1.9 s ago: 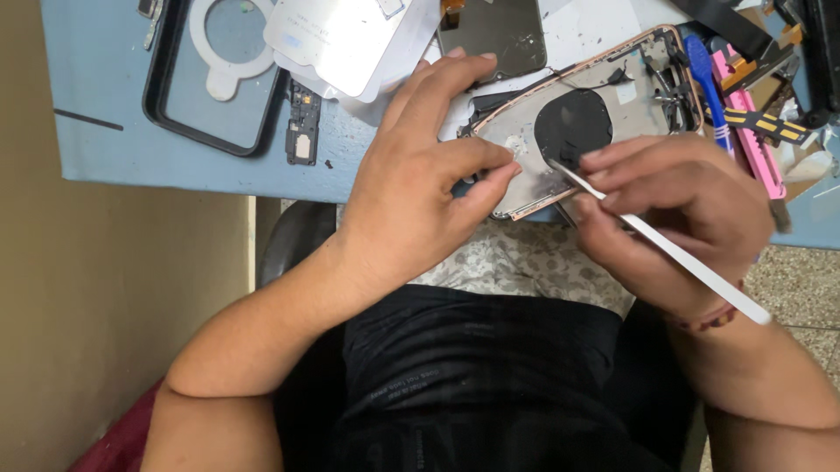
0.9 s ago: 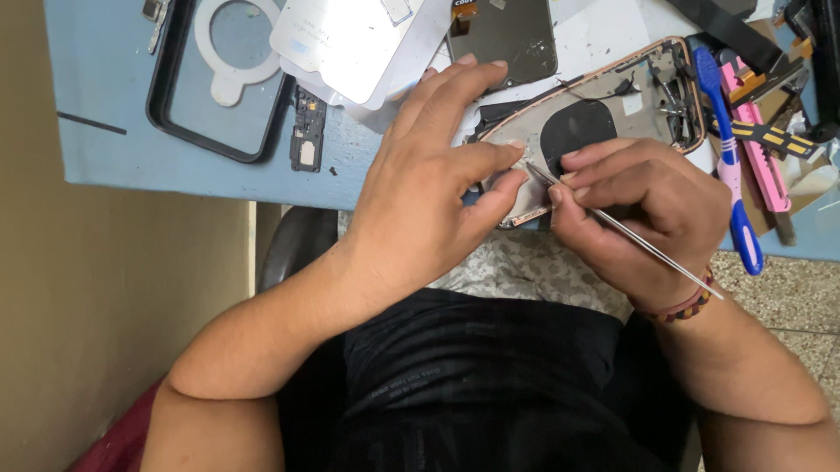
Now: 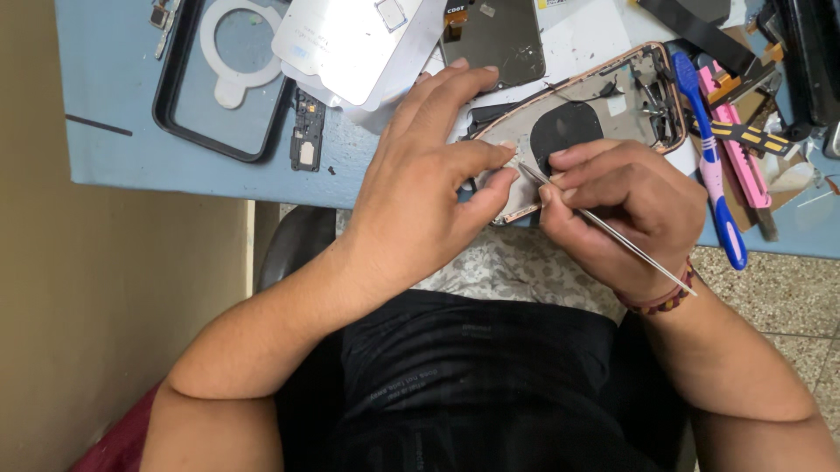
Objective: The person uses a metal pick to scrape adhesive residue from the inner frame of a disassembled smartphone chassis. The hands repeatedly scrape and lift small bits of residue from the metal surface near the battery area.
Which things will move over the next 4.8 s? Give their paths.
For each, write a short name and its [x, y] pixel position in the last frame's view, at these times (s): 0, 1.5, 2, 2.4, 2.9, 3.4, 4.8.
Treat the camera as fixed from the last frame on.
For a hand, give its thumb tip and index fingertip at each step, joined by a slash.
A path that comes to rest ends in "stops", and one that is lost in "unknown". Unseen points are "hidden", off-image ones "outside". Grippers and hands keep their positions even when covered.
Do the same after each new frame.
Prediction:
metal tweezers: [608, 229] [587, 233] [597, 234] [598, 233] [590, 231] [589, 228] [583, 228]
right hand: [541, 190]/[573, 195] [528, 190]/[558, 199] [534, 192]/[567, 198] [540, 196]/[573, 202] [532, 188]/[565, 197] [530, 185]/[561, 190] [523, 188]/[554, 197]

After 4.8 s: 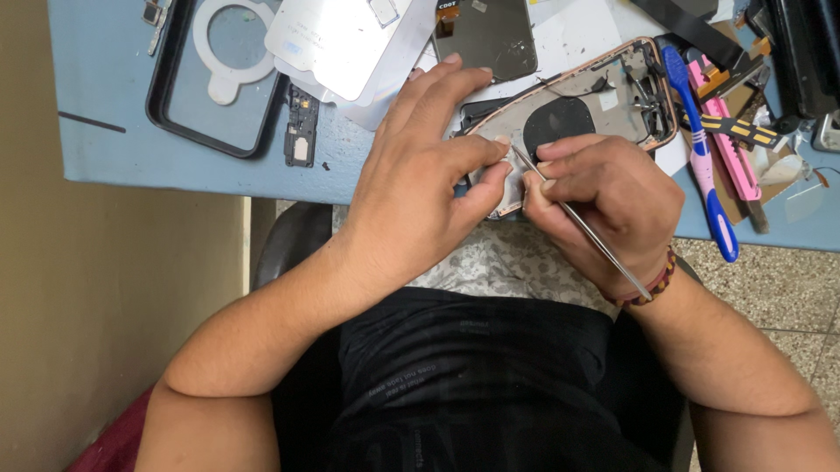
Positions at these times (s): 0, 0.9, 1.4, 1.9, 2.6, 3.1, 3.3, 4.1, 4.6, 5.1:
metal tweezers: [581, 223] [596, 222] [593, 221] [591, 214] [594, 212] [591, 213] [591, 213] [590, 211] [598, 210] [611, 216]
left hand: [505, 174]/[501, 157] [492, 170]/[497, 140] [497, 170]/[489, 160] [503, 178]/[492, 166] [513, 188]/[511, 162] stops
right hand: [521, 183]/[553, 192] [538, 180]/[569, 187] [538, 183]/[570, 187] [528, 173]/[561, 174] [532, 172]/[565, 176] [533, 175]/[564, 174] [529, 178]/[562, 182] [535, 177]/[565, 179] [532, 172]/[562, 179] [539, 168]/[573, 179]

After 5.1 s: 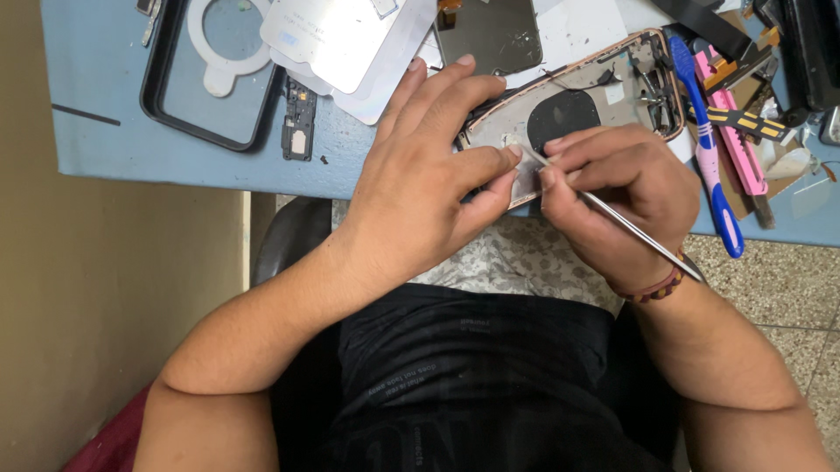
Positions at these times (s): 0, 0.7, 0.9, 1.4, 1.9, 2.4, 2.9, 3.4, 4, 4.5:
metal tweezers: [613, 215] [605, 226] [598, 203] [571, 183] [576, 187] [571, 190] [647, 172] [732, 249] [589, 210] [611, 211]
rose-gold phone chassis: [572, 118] [576, 121] [577, 123] [579, 122] [578, 127] [575, 132] [577, 139] stops
small white sticker: [511, 140] [511, 140] [511, 140] [511, 140] [511, 140] [511, 140] [511, 140] [511, 140] [511, 140] [526, 174]
left hand: [513, 186]/[509, 166] [510, 183]/[509, 160] [512, 180]/[511, 161] [506, 182]/[493, 173] [510, 185]/[501, 172] [510, 185]/[501, 172] [513, 184]/[514, 163] [511, 186]/[514, 165] [508, 190]/[517, 168] [505, 176]/[507, 157]
right hand: [540, 167]/[575, 178] [555, 162]/[557, 146] [551, 157]/[550, 132] [557, 151]/[516, 130] [553, 151]/[528, 115] [542, 157]/[513, 117] [571, 122]/[585, 96] [651, 187]/[643, 169] [534, 179]/[532, 131] [550, 182]/[568, 164]

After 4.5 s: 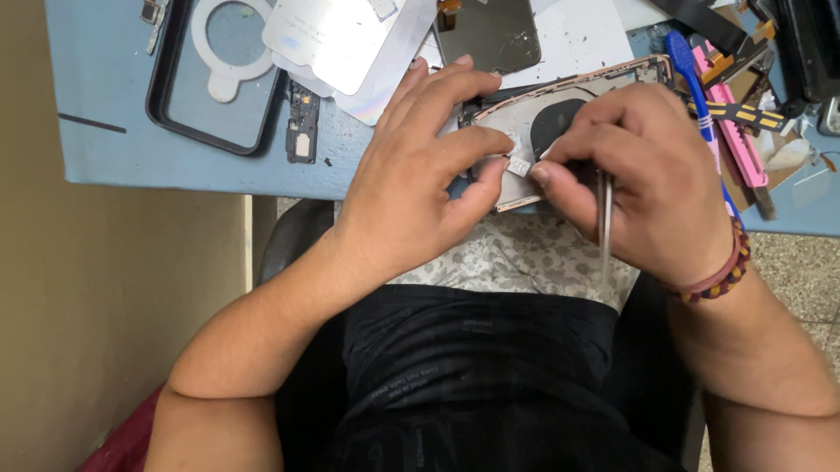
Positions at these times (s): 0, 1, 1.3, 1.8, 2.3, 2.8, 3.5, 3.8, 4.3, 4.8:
metal tweezers: [605, 203] [637, 226] [636, 222] [626, 218] [617, 218] [616, 214] [612, 213] [593, 208] [627, 219] [628, 213]
left hand: [499, 170]/[502, 151] [510, 178]/[506, 160] [510, 179]/[507, 162] [509, 180]/[504, 166] [507, 177]/[500, 172] [505, 180]/[500, 172] unknown
right hand: [545, 175]/[562, 157] [551, 189]/[588, 196] [548, 187]/[586, 194] [547, 187]/[582, 193] [539, 181]/[573, 190] [536, 184]/[569, 186] [533, 181]/[561, 182] [527, 182]/[551, 181] [544, 178]/[578, 187] [545, 181]/[580, 183]

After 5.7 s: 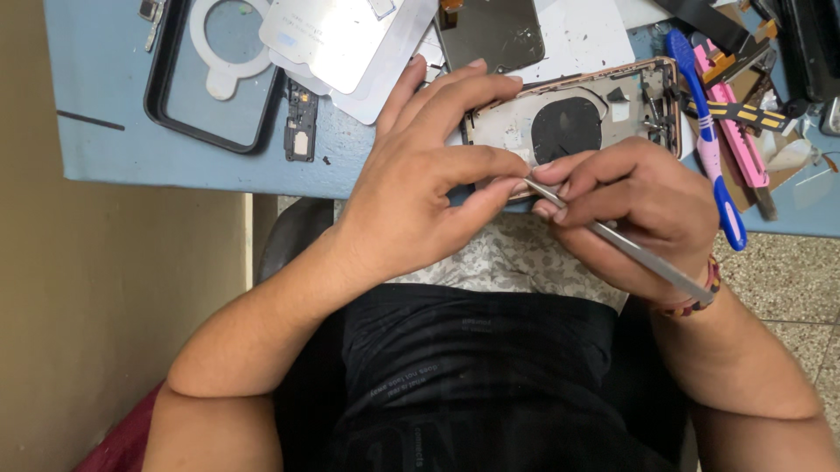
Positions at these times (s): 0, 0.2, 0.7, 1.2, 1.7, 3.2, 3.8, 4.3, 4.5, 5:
metal tweezers: [617, 240] [629, 226] [645, 206] [619, 212] [612, 210] [579, 209] [589, 208] [601, 205] [606, 203] [613, 201]
left hand: [512, 192]/[520, 175] [502, 183]/[501, 176] [515, 186]/[511, 152] [508, 184]/[500, 165] [505, 184]/[495, 174] [502, 180]/[495, 168] stops
right hand: [546, 217]/[567, 212] [558, 211]/[584, 210] [575, 183]/[602, 171] [548, 186]/[580, 180] [545, 184]/[571, 183] [524, 182]/[547, 176] [530, 178]/[563, 173] [541, 172]/[572, 169] [547, 174]/[580, 171] [562, 174]/[591, 173]

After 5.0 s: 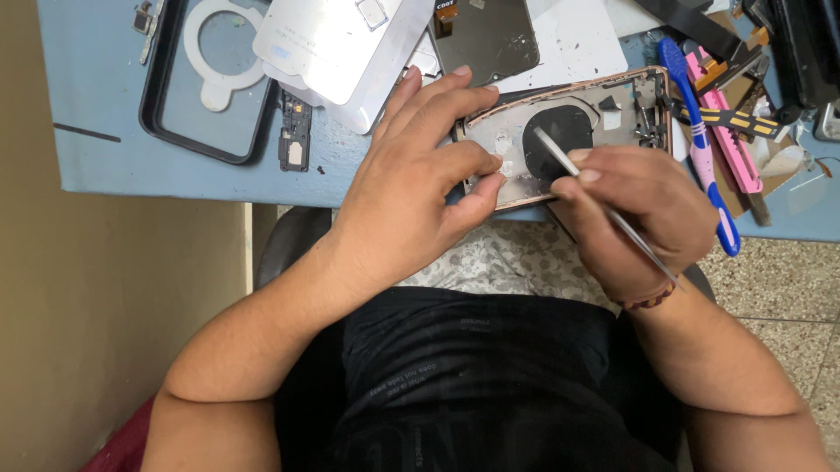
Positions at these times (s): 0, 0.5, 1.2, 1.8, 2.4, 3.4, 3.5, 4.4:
metal tweezers: [606, 207] [589, 216] [583, 212] [645, 207] [654, 211] [608, 211] [609, 211] [581, 215]
right hand: [556, 181]/[585, 180] [531, 183]/[552, 180] [529, 180]/[554, 176] [600, 172]/[629, 170] [674, 191]/[670, 159] [550, 190]/[583, 191] [552, 190]/[587, 193] [529, 190]/[561, 195]

